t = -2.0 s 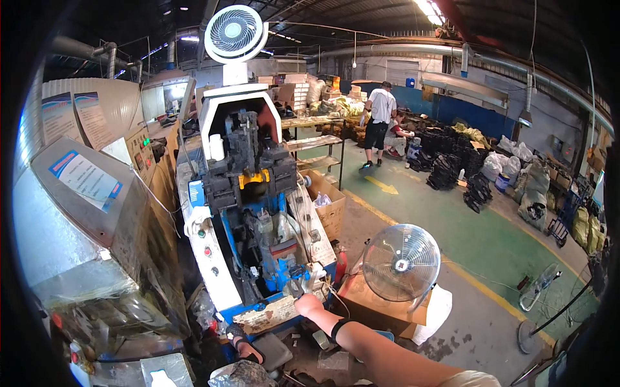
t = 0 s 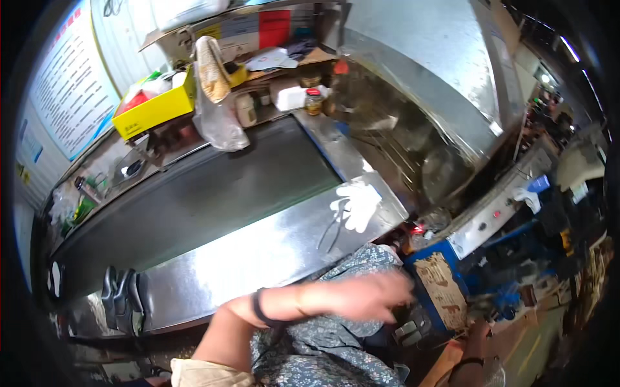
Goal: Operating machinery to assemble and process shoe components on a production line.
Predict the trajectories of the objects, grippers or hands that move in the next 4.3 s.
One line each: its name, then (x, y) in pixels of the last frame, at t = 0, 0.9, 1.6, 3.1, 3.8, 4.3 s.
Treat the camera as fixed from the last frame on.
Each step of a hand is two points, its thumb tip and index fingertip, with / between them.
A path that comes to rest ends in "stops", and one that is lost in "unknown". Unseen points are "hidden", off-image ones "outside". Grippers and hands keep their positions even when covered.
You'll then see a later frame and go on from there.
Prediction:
black leather shoe with white insole: (131, 302) hidden (367, 290) (345, 316) (330, 310) (352, 308)
left hand: (376, 319)/(398, 299) (145, 294)/(132, 293) (350, 298)/(355, 264) (352, 290)/(352, 268) (327, 288)/(319, 281) (332, 276)/(348, 283)
right hand: (472, 324)/(475, 324) (477, 314)/(474, 316) (405, 273)/(412, 262) (347, 305)/(360, 297) (333, 311)/(356, 292) (358, 311)/(371, 285)

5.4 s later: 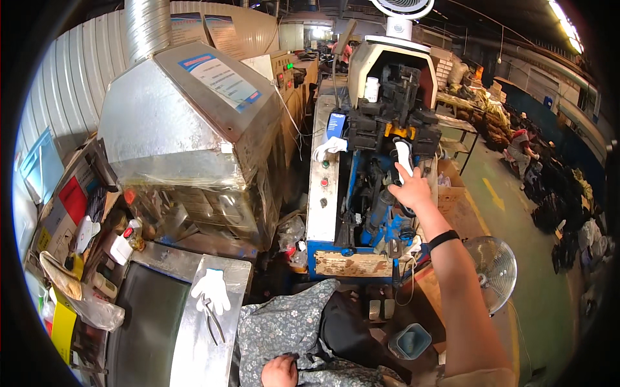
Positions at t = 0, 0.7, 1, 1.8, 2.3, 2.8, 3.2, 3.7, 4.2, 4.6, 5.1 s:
black leather shoe with white insole: hidden hidden hidden outside (221, 386) (291, 378) (255, 357) (257, 364) (246, 355) (237, 348) (239, 343)
left hand: (294, 366)/(293, 359) outside unknown

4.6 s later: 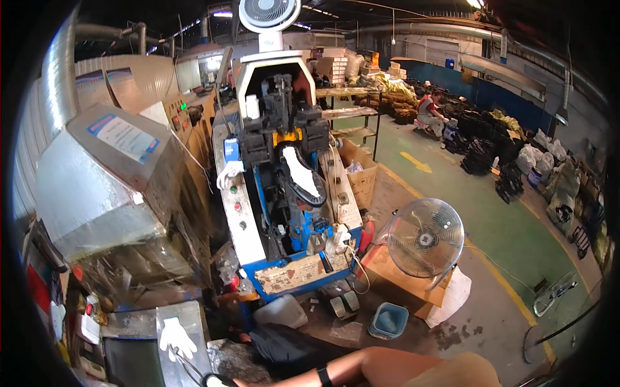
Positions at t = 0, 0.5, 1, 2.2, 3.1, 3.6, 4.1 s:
black leather shoe with white insole: (302, 174) (302, 174) (302, 174) (301, 166) outside (174, 287) (174, 287)
black leather shoe with white insole: (219, 381) (220, 377) outside outside outside outside (236, 244)
left hand: outside/(219, 386) outside outside outside outside outside outside/(246, 377)
right hand: outside/(237, 377) outside/(235, 377) (245, 382)/(237, 372) (304, 202)/(305, 174) (279, 360)/(267, 363) (185, 356)/(180, 351) (269, 286)/(261, 239)

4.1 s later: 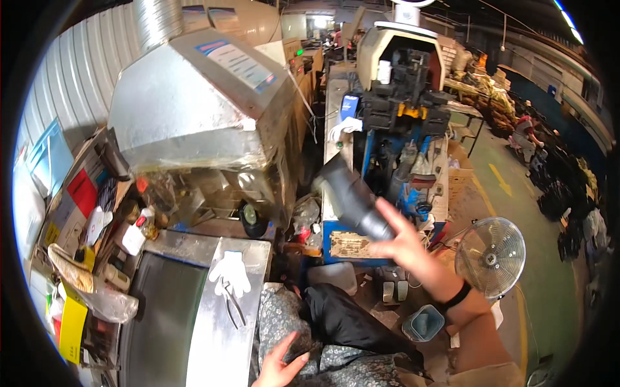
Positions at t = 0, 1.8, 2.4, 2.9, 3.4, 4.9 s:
black leather shoe with white insole: (355, 200) hidden hidden hidden hidden (421, 157)
left hand: (307, 354)/(299, 334) outside outside outside unknown

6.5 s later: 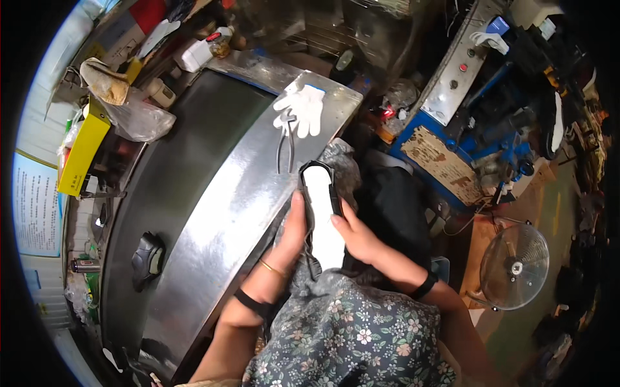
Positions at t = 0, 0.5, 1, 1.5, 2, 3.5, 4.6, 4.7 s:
black leather shoe with white insole: (554, 124) (554, 124) (554, 124) (556, 114) (358, 181) (317, 54) stops
black leather shoe with white insole: (322, 218) (299, 218) (331, 201) (285, 206) (285, 206) (332, 134) (561, 115) (565, 115)
left hand: (296, 180)/(306, 175) (299, 223)/(294, 213) (288, 235)/(273, 207) (288, 240)/(285, 222) (317, 160)/(338, 152) (294, 206)/(275, 154) (334, 256)/(337, 238) (332, 259)/(334, 240)
right hand: (331, 218)/(337, 195) (324, 221)/(331, 198) (326, 187)/(320, 175) (537, 130)/(555, 122) (376, 265)/(406, 201) (349, 187)/(340, 145) (530, 126)/(546, 113) (533, 124)/(550, 111)

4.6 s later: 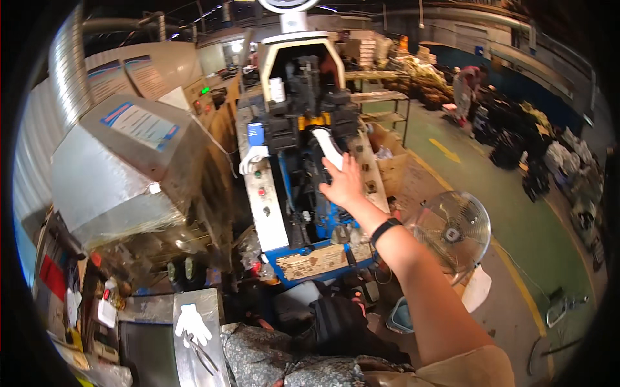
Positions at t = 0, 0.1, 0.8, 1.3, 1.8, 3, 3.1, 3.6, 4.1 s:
black leather shoe with white insole: (328, 151) (329, 147) (326, 128) (328, 143) stops
left hand: outside/(281, 384) outside/(281, 386) outside outside outside (255, 379)/(241, 372) (255, 379)/(241, 372) (228, 380)/(236, 369) outside
right hand: (325, 185)/(326, 159) (324, 182)/(326, 154) (335, 136)/(332, 119) (376, 338)/(373, 334) (233, 348)/(213, 317) (277, 378)/(287, 379) (275, 380)/(283, 377) (267, 384)/(264, 370) outside/(257, 369)

